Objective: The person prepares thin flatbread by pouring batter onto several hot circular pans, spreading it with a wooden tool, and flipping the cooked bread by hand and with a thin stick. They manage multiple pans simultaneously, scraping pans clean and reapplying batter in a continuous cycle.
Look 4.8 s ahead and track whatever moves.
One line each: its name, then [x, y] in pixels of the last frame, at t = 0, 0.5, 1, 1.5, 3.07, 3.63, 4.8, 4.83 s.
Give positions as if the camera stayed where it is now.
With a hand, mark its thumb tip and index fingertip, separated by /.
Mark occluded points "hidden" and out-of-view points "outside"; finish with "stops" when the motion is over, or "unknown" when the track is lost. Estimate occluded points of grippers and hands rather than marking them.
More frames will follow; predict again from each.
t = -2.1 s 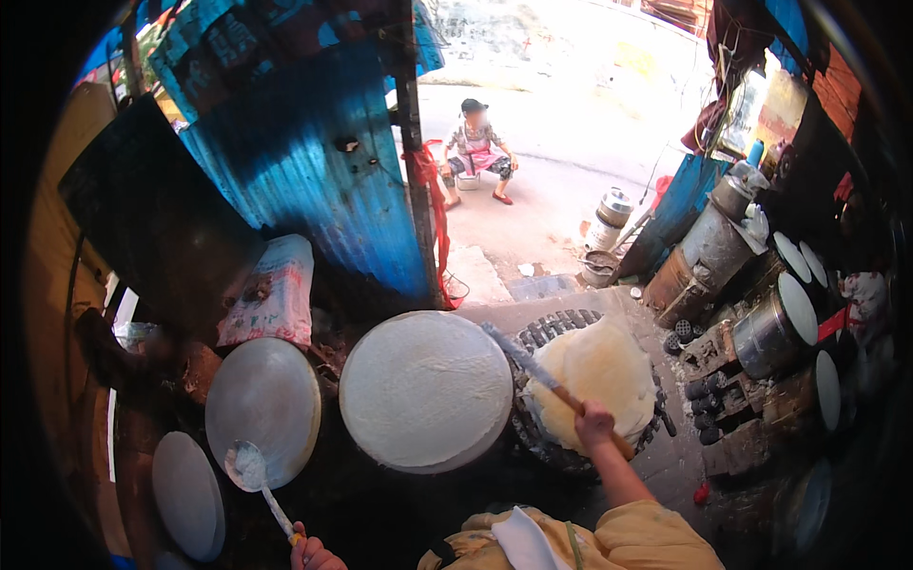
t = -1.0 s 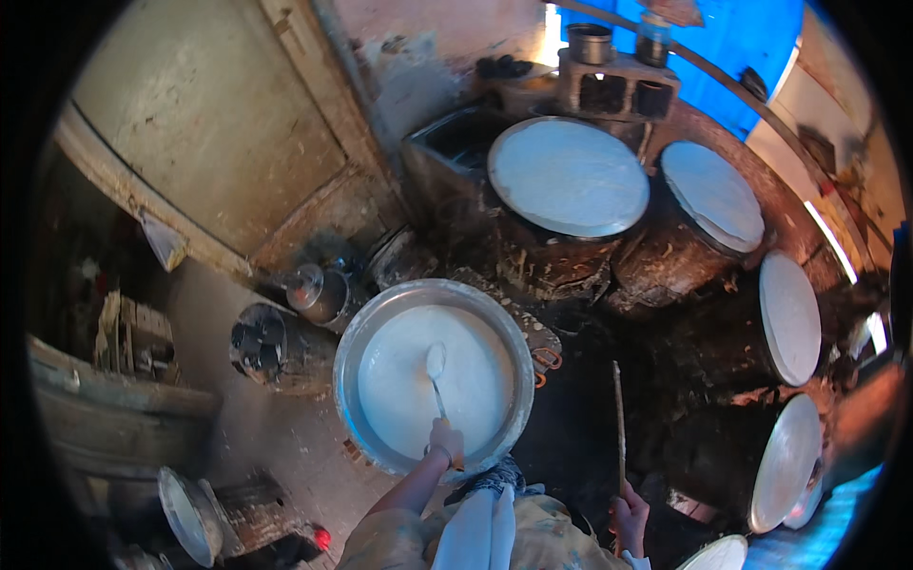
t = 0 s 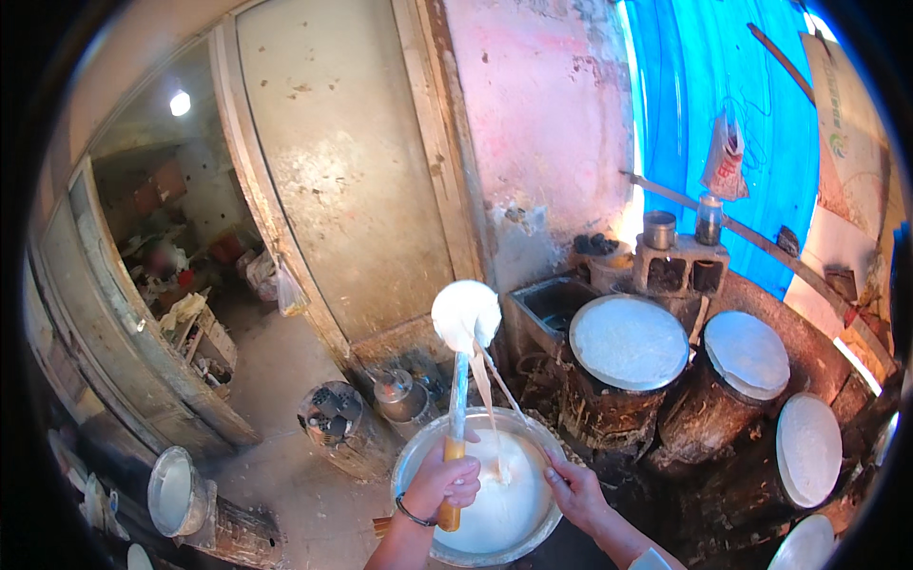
metal ladle with yellow handle: [458, 399] [446, 434] [545, 452] [809, 529] [819, 539] [812, 488] [823, 479] [823, 480]
long flat wooden spreader stick: [522, 419] [523, 428] [597, 482] [775, 569] hidden hidden hidden hidden
left hand: [473, 464]/[475, 442] [440, 472]/[453, 460] [522, 489]/[537, 484] [776, 557]/[779, 555] [798, 550]/[807, 543] [782, 511]/[785, 512] [793, 517]/[802, 504] [791, 517]/[801, 504]
right hand: [546, 477]/[546, 454] [543, 480]/[546, 458] [603, 529]/[610, 512] outside outside unknown

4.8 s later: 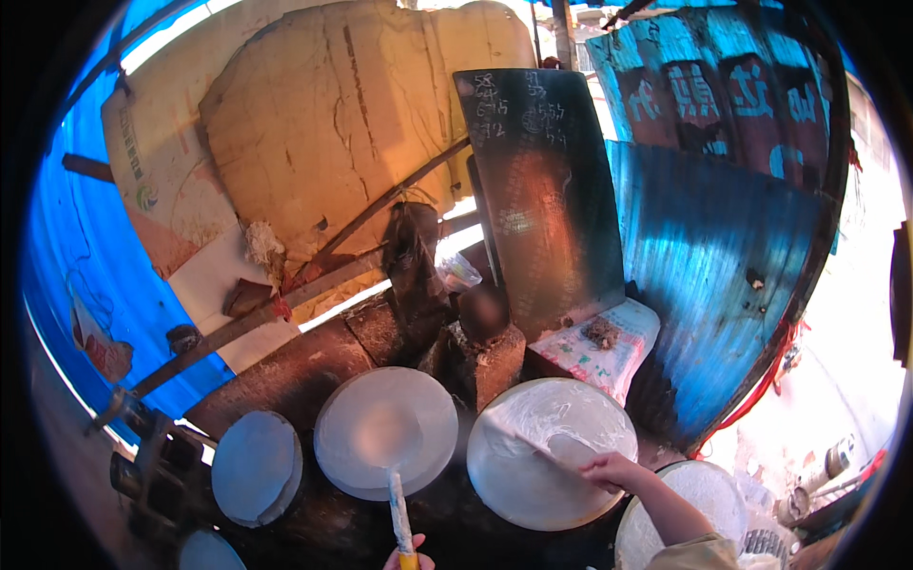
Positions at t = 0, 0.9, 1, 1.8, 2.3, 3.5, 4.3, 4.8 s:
metal ladle with yellow handle: [397, 502] [390, 512] [392, 513] [388, 542] outside [406, 557] [425, 567] [437, 545]
long flat wooden spreader stick: [553, 456] [559, 484] [565, 476] [546, 497] [507, 548] [613, 493] [553, 495] [604, 487]
left hand: outside/[417, 540] outside/[416, 547] outside/[416, 551] outside/[408, 569] outside outside outside outside/[453, 568]
right hand: [593, 475]/[589, 472] [613, 486]/[606, 484] [617, 476]/[610, 474] [582, 516]/[576, 509] [503, 555]/[502, 562] [606, 498]/[605, 491] [558, 508]/[556, 506] [597, 500]/[598, 508]

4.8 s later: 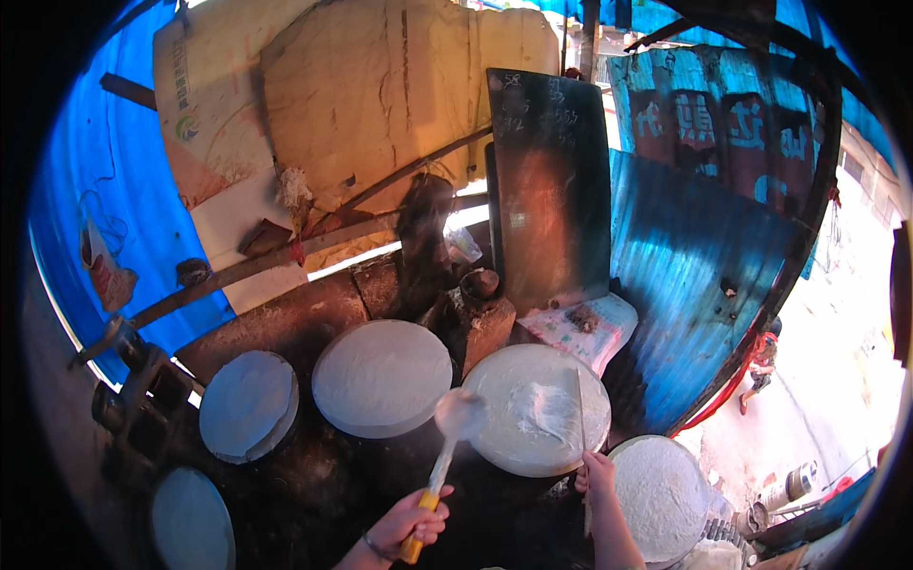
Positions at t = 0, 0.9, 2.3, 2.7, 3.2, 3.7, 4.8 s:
metal ladle with yellow handle: [441, 467] [487, 454] [428, 479] [378, 512] [390, 498] [364, 448] [424, 475]
long flat wooden spreader stick: [585, 445] [529, 473] [562, 415] [503, 478] [599, 450] [526, 471] [569, 526]
left hand: [437, 516]/[452, 494] [514, 482]/[509, 479] [420, 513]/[432, 502] [375, 563]/[383, 554] [386, 544]/[396, 534] [363, 484]/[374, 474] [405, 509]/[417, 511]
right hand: [578, 457]/[578, 465] [532, 483]/[528, 489] [574, 440]/[570, 429] [511, 492]/[514, 482] [592, 465]/[593, 462] [531, 497]/[529, 488] [559, 561]/[580, 547]

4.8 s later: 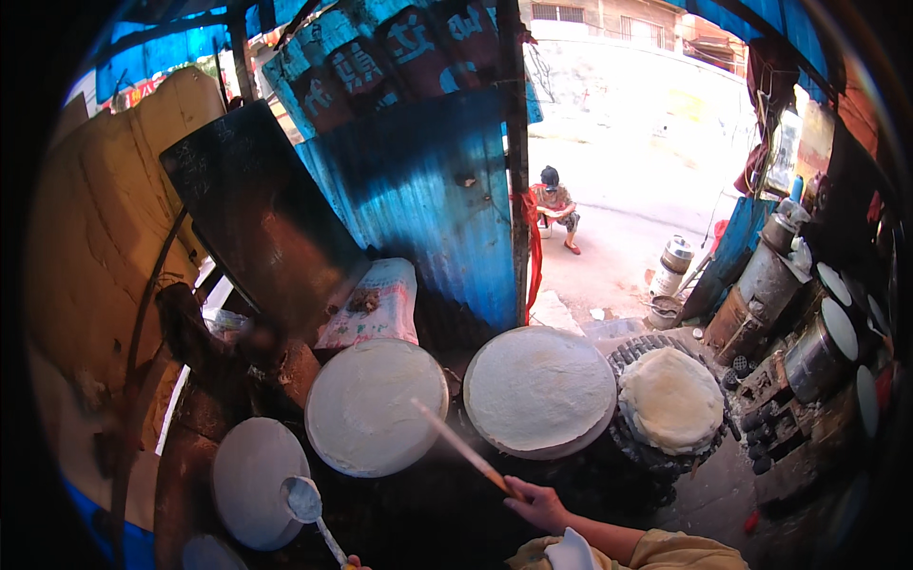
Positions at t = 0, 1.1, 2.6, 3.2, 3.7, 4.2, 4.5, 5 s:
metal ladle with yellow handle: [327, 534] [410, 546] [503, 445] outside outside outside outside hidden
long flat wooden spreader stick: [485, 469] [521, 456] [717, 453] [585, 373] [500, 452] outside outside outside
left hand: [348, 569]/[351, 564] [436, 568]/[438, 552] [516, 489]/[519, 474] outside outside outside outside unknown
right hand: [511, 498]/[513, 474] [545, 456]/[545, 447] [708, 453]/[704, 461] [608, 390]/[601, 378] [531, 455]/[520, 451] outside outside outside

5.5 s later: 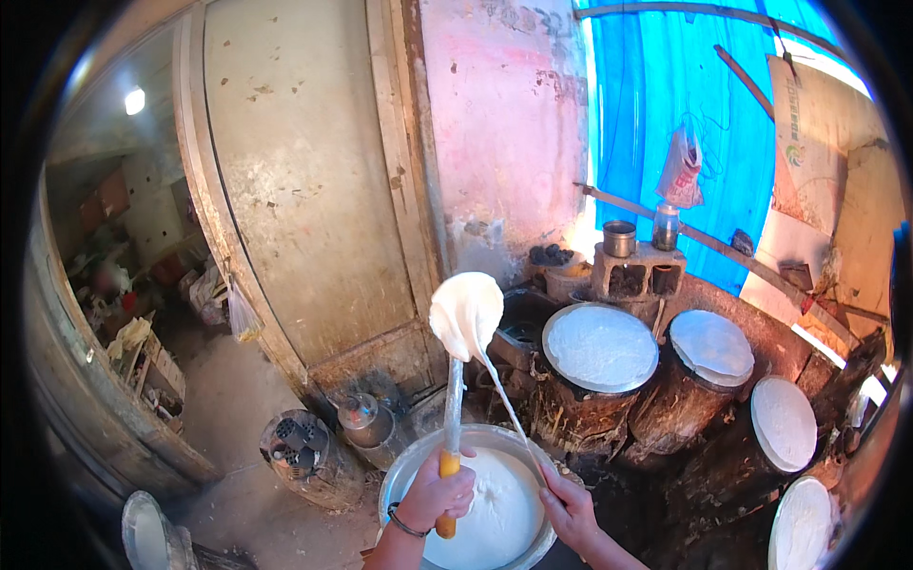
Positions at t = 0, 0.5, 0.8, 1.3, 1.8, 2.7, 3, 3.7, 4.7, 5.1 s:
metal ladle with yellow handle: [454, 399] [458, 464] [473, 490] [677, 498] hidden hidden hidden outside hidden outside
long flat wooden spreader stick: [525, 439] [544, 451] [535, 489] [672, 549] hidden hidden hidden hidden hidden hidden
left hand: [473, 477]/[472, 458] [452, 512]/[464, 501] [476, 525]/[485, 516] [608, 541]/[615, 542] unknown
right hand: [544, 494]/[546, 467] [561, 515]/[566, 493] [557, 533]/[558, 515] outside unknown

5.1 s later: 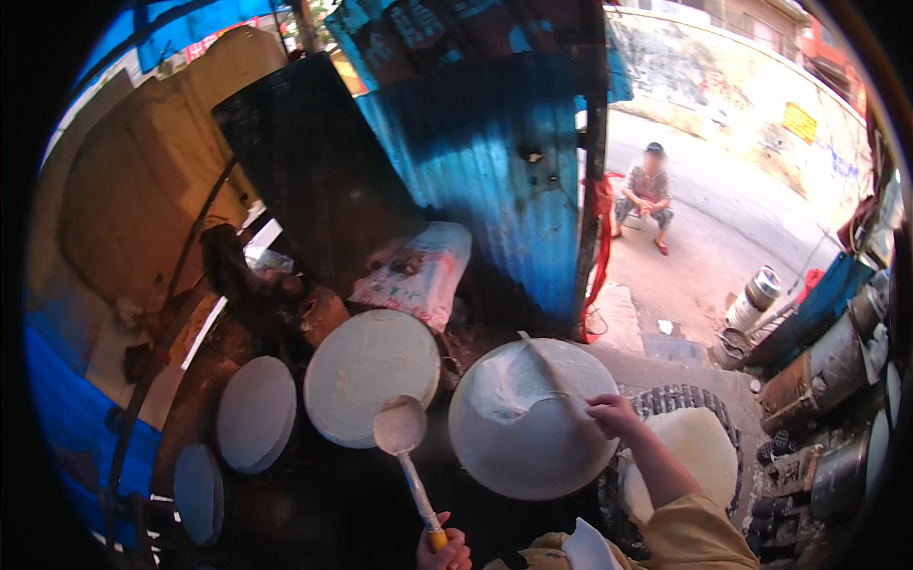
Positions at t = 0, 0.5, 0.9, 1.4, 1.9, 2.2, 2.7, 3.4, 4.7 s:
metal ladle with yellow handle: [415, 484] [415, 474] [410, 486] [409, 511] [421, 522] [432, 518] [412, 559] outside [430, 566]
long flat wooden spreader stick: [571, 396] [541, 429] [545, 442] [584, 445] [595, 421] [581, 450] [541, 466] [547, 521] [590, 495]
left hand: [455, 542]/[444, 519] [453, 528]/[443, 505] [457, 535]/[444, 510] [459, 548]/[445, 524] [470, 558]/[454, 534] [476, 552]/[463, 530] outside outside outside
right hand: [588, 421]/[585, 416] [581, 443]/[575, 439] [592, 453]/[585, 449] [634, 439]/[625, 436] [630, 417]/[622, 415] [630, 445]/[621, 442] [570, 484]/[558, 478] [539, 523]/[537, 515] [615, 513]/[612, 504]

